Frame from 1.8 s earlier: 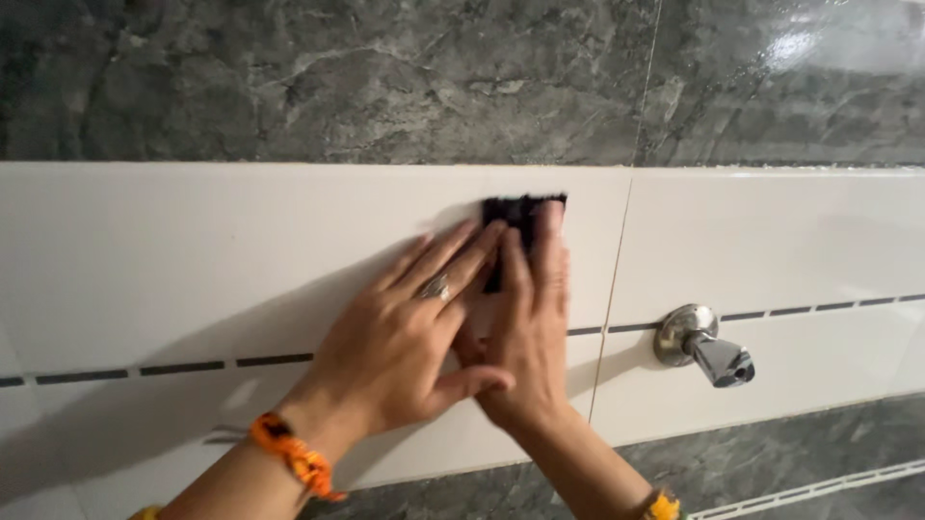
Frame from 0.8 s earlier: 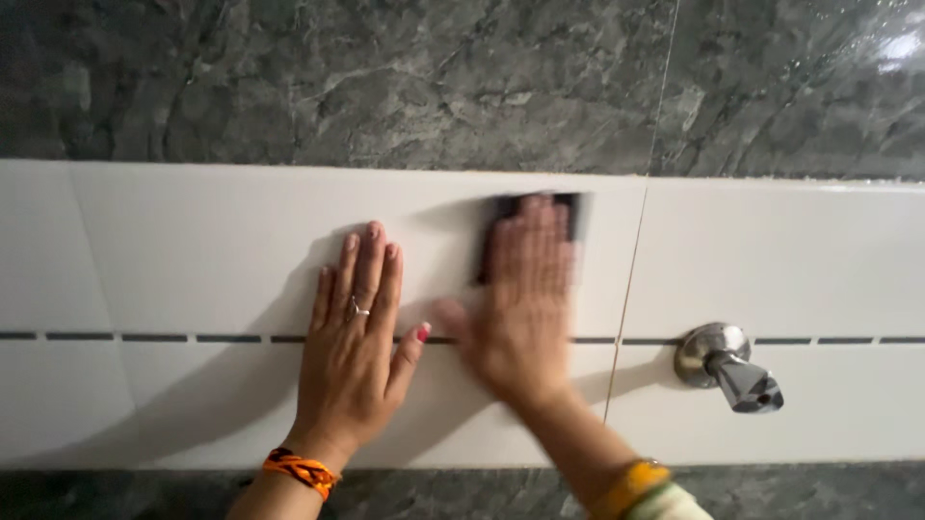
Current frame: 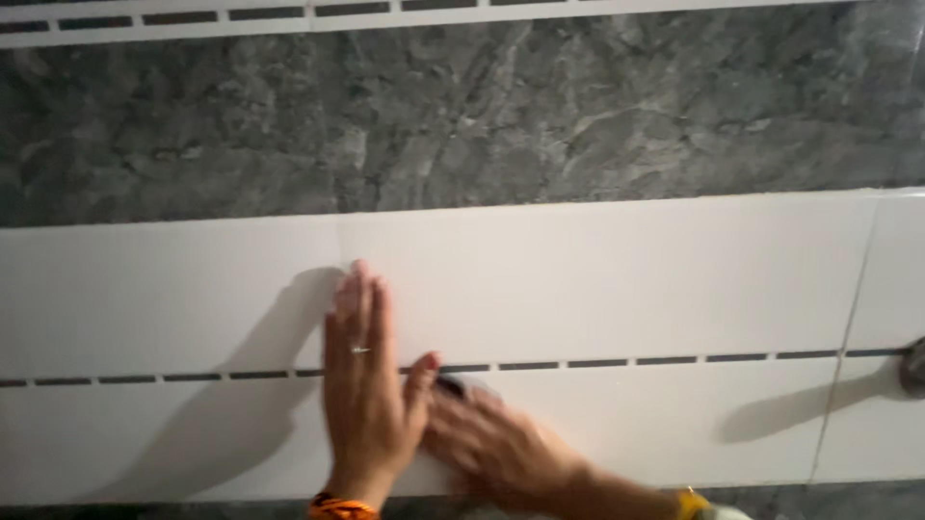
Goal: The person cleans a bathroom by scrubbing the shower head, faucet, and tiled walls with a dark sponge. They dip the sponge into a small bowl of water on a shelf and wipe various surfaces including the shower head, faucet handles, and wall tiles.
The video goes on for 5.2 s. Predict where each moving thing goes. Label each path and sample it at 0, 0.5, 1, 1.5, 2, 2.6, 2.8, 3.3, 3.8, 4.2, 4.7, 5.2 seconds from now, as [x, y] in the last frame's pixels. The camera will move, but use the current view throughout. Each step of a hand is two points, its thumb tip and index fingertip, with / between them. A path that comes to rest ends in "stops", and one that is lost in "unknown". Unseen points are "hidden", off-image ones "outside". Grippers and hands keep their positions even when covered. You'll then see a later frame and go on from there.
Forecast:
dark scrubbing sponge: [449, 390] [435, 247] [477, 304] [447, 436] [624, 475] [495, 438] [437, 340] [550, 398] [448, 347] [497, 445] [458, 425] [533, 363]
left hand: [431, 354]/[371, 279] [334, 377]/[284, 297] [240, 404]/[189, 338] [314, 425]/[278, 346] [607, 458]/[589, 349] [407, 479]/[410, 351] [340, 473]/[347, 334] [385, 432]/[404, 361] [360, 396]/[389, 342] [367, 408]/[386, 357] [422, 382]/[455, 361] [434, 407]/[458, 361]
right hand: [450, 464]/[421, 400] [376, 338]/[410, 255] [413, 393]/[453, 305] [413, 484]/[438, 421] [545, 488]/[622, 458] [448, 432]/[523, 420] [364, 385]/[410, 344] [487, 435]/[523, 403] [375, 397]/[409, 352] [495, 470]/[495, 437] [420, 444]/[427, 407] [545, 371]/[536, 355]

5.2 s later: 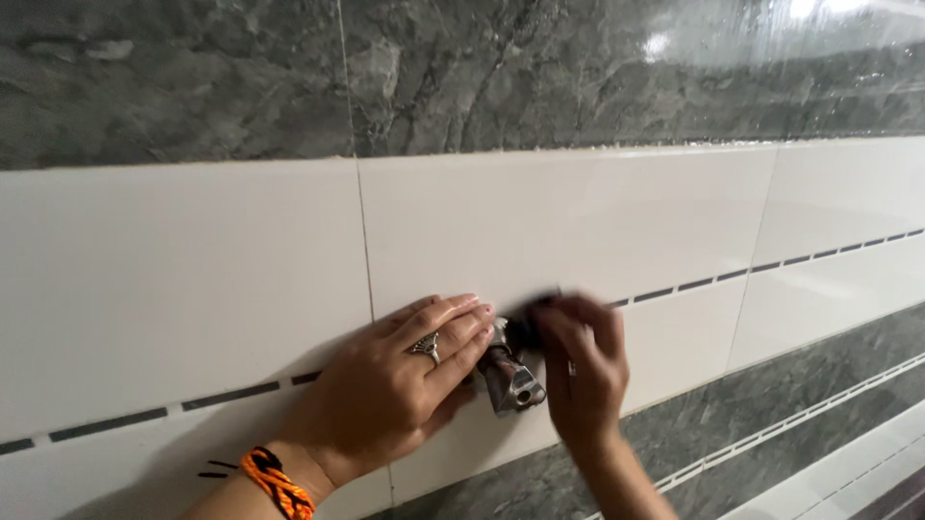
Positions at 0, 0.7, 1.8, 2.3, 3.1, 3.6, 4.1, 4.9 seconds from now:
dark scrubbing sponge: [532, 324] [491, 312] [426, 372] [442, 403] [512, 308] [549, 257] [671, 315] [767, 197]
left hand: [464, 388]/[486, 333] [466, 388]/[472, 344] [421, 429]/[402, 315] [404, 391]/[414, 333] [440, 368]/[470, 341] [469, 334]/[505, 296] [564, 283]/[585, 279] [783, 180]/[821, 126]
right hand: [542, 330]/[537, 315] [515, 320]/[505, 311] [327, 412]/[407, 356] [358, 455]/[421, 395] [377, 478]/[386, 410] [530, 337]/[546, 280] [594, 348]/[647, 319] [795, 239]/[788, 189]

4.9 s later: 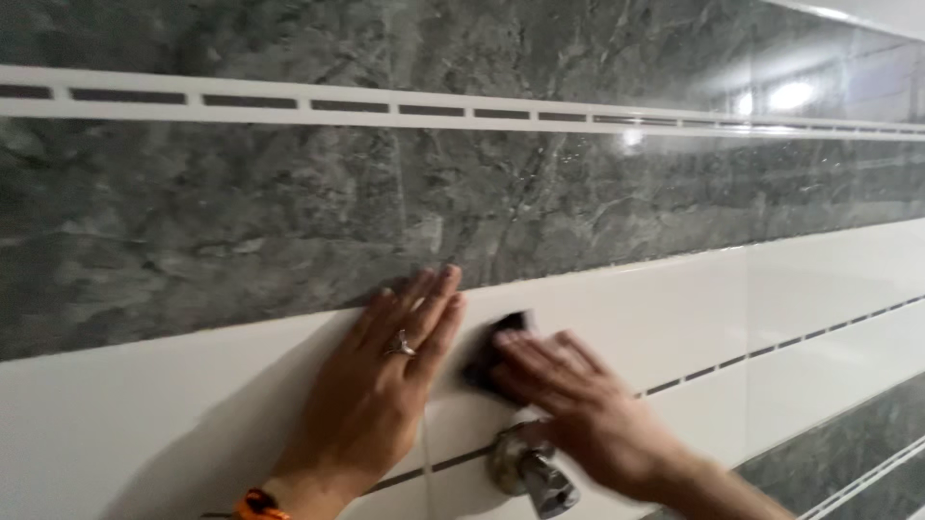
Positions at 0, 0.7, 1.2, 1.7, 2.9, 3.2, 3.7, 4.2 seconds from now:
dark scrubbing sponge: [499, 355] [360, 393] [284, 497] hidden outside outside outside outside
left hand: [424, 362]/[449, 292] [204, 428]/[192, 333] outside/[145, 435] outside outside outside outside outside
right hand: [538, 414]/[523, 345] [314, 506]/[353, 389] outside/[274, 498] outside outside outside outside outside

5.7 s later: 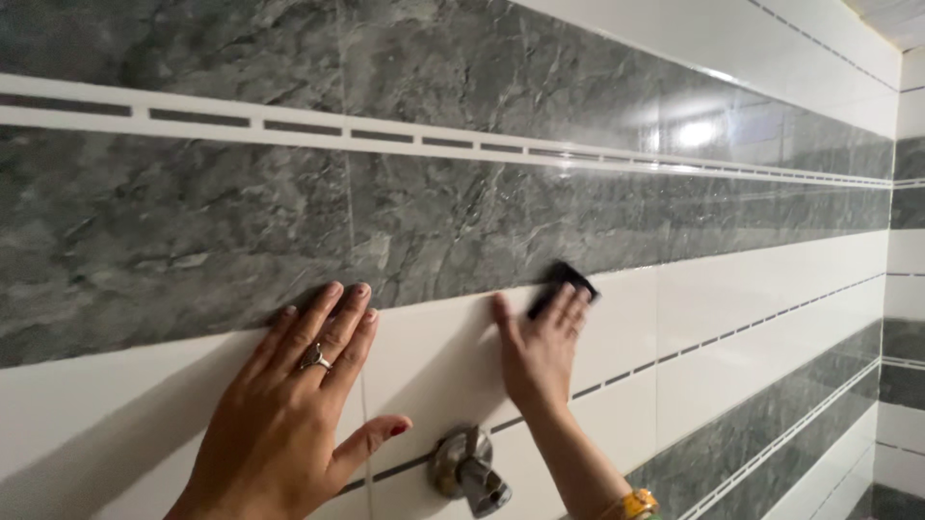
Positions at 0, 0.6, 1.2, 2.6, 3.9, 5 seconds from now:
dark scrubbing sponge: [564, 293] [561, 120] outside hidden outside outside
left hand: [410, 415]/[364, 302] [439, 260]/[416, 150] [114, 94]/outside unknown
right hand: [478, 299]/[557, 274] [484, 156]/[555, 109] [269, 9]/outside outside outside outside

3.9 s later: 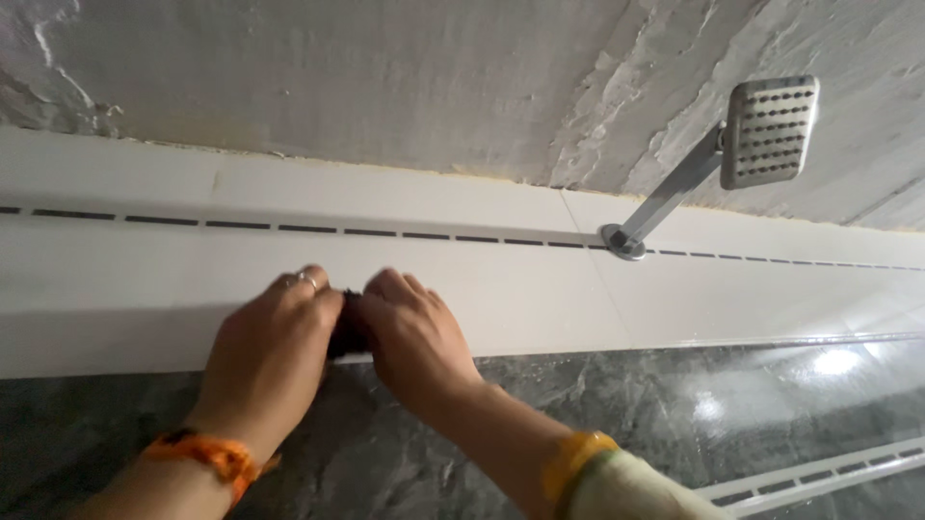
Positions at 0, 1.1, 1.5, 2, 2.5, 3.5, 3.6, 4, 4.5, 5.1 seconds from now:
dark scrubbing sponge: [348, 324] [607, 289] [571, 250] [644, 308] [677, 371] [646, 400] [655, 464] [482, 449] outside [785, 476]
left hand: [325, 327]/[336, 318] [592, 315]/[593, 312] [574, 274]/[565, 263] [655, 345]/[641, 317] [697, 418]/[679, 375] [642, 481]/[627, 442] outside/[645, 497] outside/[478, 492] outside outside/[783, 509]
right hand: [381, 333]/[363, 323] [622, 323]/[602, 297] [600, 276]/[579, 251] [683, 347]/[663, 311] [707, 408]/[698, 370] [685, 466]/[670, 418] outside/[667, 480] outside/[526, 469] outside outside/[803, 479]

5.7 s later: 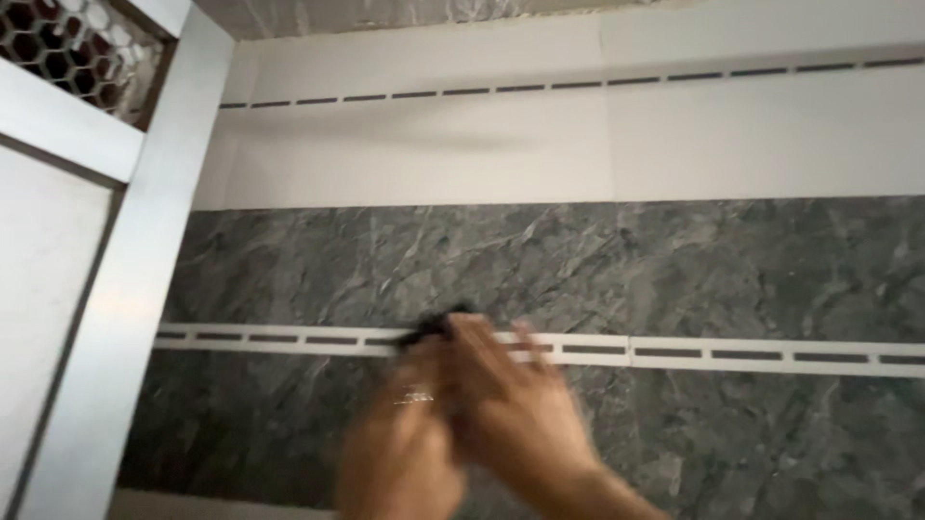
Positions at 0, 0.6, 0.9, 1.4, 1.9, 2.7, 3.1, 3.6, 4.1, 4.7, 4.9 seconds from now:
dark scrubbing sponge: [437, 332] [549, 340] [473, 334] [386, 326] [288, 287] [437, 235] [403, 125] [468, 122] [242, 113] [441, 153] [466, 153]
left hand: [447, 426]/[440, 353] [543, 450]/[540, 371] [457, 437]/[467, 363] [368, 403]/[377, 350] [283, 358]/[284, 301] [406, 323]/[428, 248] [408, 193]/[406, 134] [454, 176]/[459, 120] [251, 157]/[250, 120] [411, 189]/[433, 169] [439, 198]/[455, 155]
right hand: [482, 406]/[457, 340] [578, 398]/[566, 351] [490, 388]/[490, 347] [392, 366]/[391, 336] [306, 305]/[295, 279] [410, 289]/[450, 228] [419, 192]/[422, 127] [472, 185]/[480, 110] [242, 174]/[243, 112] [438, 221]/[460, 151] [462, 204]/[479, 139]

